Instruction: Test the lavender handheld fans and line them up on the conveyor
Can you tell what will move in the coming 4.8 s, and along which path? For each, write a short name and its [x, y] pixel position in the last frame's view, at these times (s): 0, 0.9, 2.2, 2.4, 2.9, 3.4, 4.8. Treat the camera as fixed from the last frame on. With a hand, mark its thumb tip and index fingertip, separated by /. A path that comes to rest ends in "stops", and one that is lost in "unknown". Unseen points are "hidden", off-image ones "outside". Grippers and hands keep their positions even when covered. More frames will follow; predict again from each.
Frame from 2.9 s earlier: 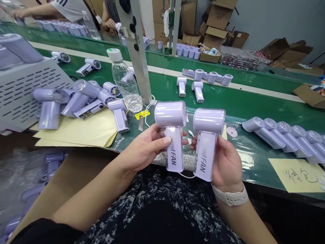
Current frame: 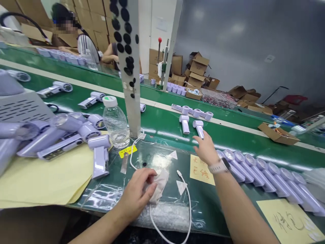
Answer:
lavender handheld fan: [185, 124] [180, 126] [105, 208] [96, 212] [94, 206] [77, 191] [102, 194]
lavender handheld fan: [199, 129] [190, 127] [123, 204] [112, 203] [112, 197] [85, 186] [146, 182]
white charging cable: [165, 239] [165, 239] outside outside outside outside outside
white wiping cloth: [159, 184] [159, 171] [162, 178] stops
left hand: [156, 183]/[158, 178] [151, 183]/[155, 177] [81, 184]/[135, 184] [75, 194]/[132, 185] [66, 184]/[124, 188] [36, 193]/[110, 181] [109, 201]/[118, 180]
right hand: [198, 144]/[197, 136] [181, 131]/[184, 129] [142, 227]/[147, 243] [141, 223]/outside [145, 216]/[145, 239] [158, 202]/[160, 216] [142, 226]/[144, 190]

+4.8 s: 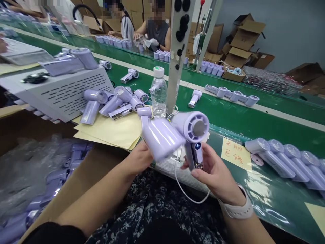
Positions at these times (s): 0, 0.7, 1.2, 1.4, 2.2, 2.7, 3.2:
lavender handheld fan: [160, 138] [185, 146] [184, 145] [182, 145] [186, 146] [187, 148] [206, 158]
lavender handheld fan: [193, 138] [215, 154] [213, 153] [214, 156] [218, 154] [225, 154] [232, 168]
left hand: [161, 147]/[163, 137] [191, 166]/[191, 149] [191, 165]/[189, 152] [188, 155]/[185, 147] [193, 156]/[189, 149] [189, 145]/[186, 142] [208, 173]/[199, 149]
right hand: [185, 172]/[184, 149] [207, 169]/[202, 157] [206, 167]/[201, 157] [211, 163]/[204, 162] [215, 160]/[207, 160] [228, 168]/[218, 161] [243, 165]/[225, 163]

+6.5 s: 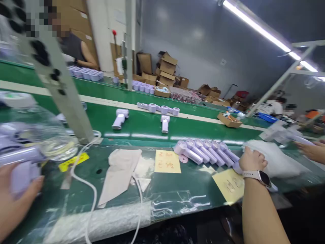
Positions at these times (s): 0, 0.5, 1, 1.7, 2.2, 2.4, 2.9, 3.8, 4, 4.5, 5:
lavender handheld fan: [120, 119] [120, 119] [127, 132] [31, 205] [9, 217] outside outside hidden hidden [49, 239] [61, 216]
lavender handheld fan: [165, 123] [156, 120] [143, 127] [88, 161] [78, 170] [82, 173] [65, 179] [48, 184] [63, 187] [132, 165] [146, 183]
white charging cable: [94, 207] [94, 207] [94, 207] outside outside outside outside outside outside outside outside
right hand: [240, 149]/[238, 147] [141, 128]/[145, 125] [136, 135]/[140, 132] [137, 181]/[140, 182] [100, 227]/[103, 232] [80, 241]/outside [78, 233]/outside [86, 230]/outside [95, 219]/outside [105, 214]/[115, 186] [134, 203]/[136, 186]

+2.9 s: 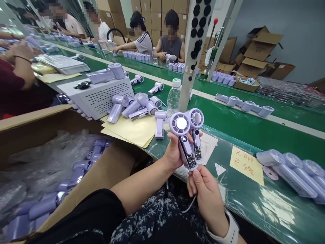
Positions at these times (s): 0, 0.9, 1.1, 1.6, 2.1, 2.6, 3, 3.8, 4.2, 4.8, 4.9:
lavender handheld fan: [184, 138] [186, 137] [194, 145] [213, 158] [218, 150] [218, 153] [211, 150] [213, 154] [206, 154] [211, 160] [210, 159]
lavender handheld fan: [196, 131] [201, 129] [204, 135] [229, 144] [240, 166] [232, 163] [233, 168] [231, 164] [228, 168] [232, 172] [233, 174]
white charging cable: [187, 209] [187, 204] [195, 209] [216, 197] stops
left hand: [168, 133]/[191, 143] [165, 125]/[191, 142] [170, 138]/[194, 149] [201, 162]/[204, 145] [216, 170]/[216, 152] [215, 169]/[215, 153] [211, 159]/[208, 149] [212, 162]/[209, 157] [208, 151]/[199, 149] [216, 169]/[210, 157] [210, 161]/[208, 156]
right hand: [195, 166]/[190, 179] [201, 167]/[198, 182] [203, 165]/[199, 181] [214, 166]/[213, 152] [238, 174]/[230, 163] [230, 172]/[224, 160] [229, 174]/[225, 164] [230, 170]/[224, 163] [239, 165]/[221, 168] [241, 168]/[229, 169] [242, 168]/[230, 173]

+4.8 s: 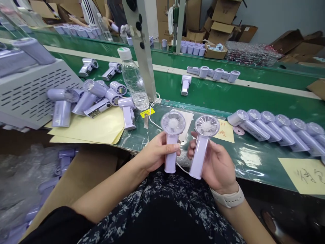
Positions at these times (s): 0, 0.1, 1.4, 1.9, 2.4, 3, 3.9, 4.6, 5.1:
lavender handheld fan: [172, 139] [171, 138] [177, 164] [138, 142] [217, 135] [224, 134] hidden hidden hidden
lavender handheld fan: [203, 142] [204, 144] [217, 167] [228, 151] [235, 139] [245, 137] [303, 163] hidden hidden
lavender handheld fan: [163, 75] [163, 75] [163, 75] [163, 75] [163, 75] [163, 75] [163, 75] [163, 75] [166, 84]
lavender handheld fan: [186, 85] [186, 85] [186, 85] [186, 85] [186, 85] [186, 85] [186, 85] [199, 72] [164, 71]
left hand: [183, 145]/[181, 135] [177, 139]/[179, 134] [178, 161]/[171, 136] [134, 112]/[144, 103] [206, 141]/[206, 116] [221, 154]/[236, 138] unknown
right hand: [208, 137]/[198, 141] [209, 137]/[199, 145] [211, 176]/[221, 141] unknown

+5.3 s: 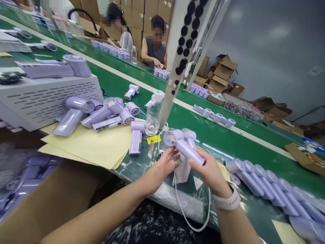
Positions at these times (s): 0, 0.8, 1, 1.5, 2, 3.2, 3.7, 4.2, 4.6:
lavender handheld fan: [182, 144] [182, 170] [188, 173] [171, 165] [181, 176] [198, 186] [189, 172] [201, 187] [199, 185]
lavender handheld fan: [190, 139] [198, 169] [208, 172] [191, 164] [197, 169] [206, 160] [233, 193] [222, 198] [225, 202]
white charging cable: [183, 213] outside outside outside outside [206, 227] stops
left hand: [172, 158]/[176, 150] [162, 153]/[181, 161] [167, 154]/[186, 165] [153, 148]/[176, 162] [156, 163]/[181, 169] [187, 197]/[182, 165] [188, 186]/[186, 165] [197, 197]/[191, 177] [195, 191]/[191, 174]
right hand: [185, 158]/[185, 151] [188, 205]/[184, 203] [182, 196]/[180, 208] [186, 202]/[181, 216] [187, 189]/[182, 204] [198, 183]/[193, 165] [218, 196]/[214, 182] [208, 198]/[202, 186] [210, 201]/[205, 187]

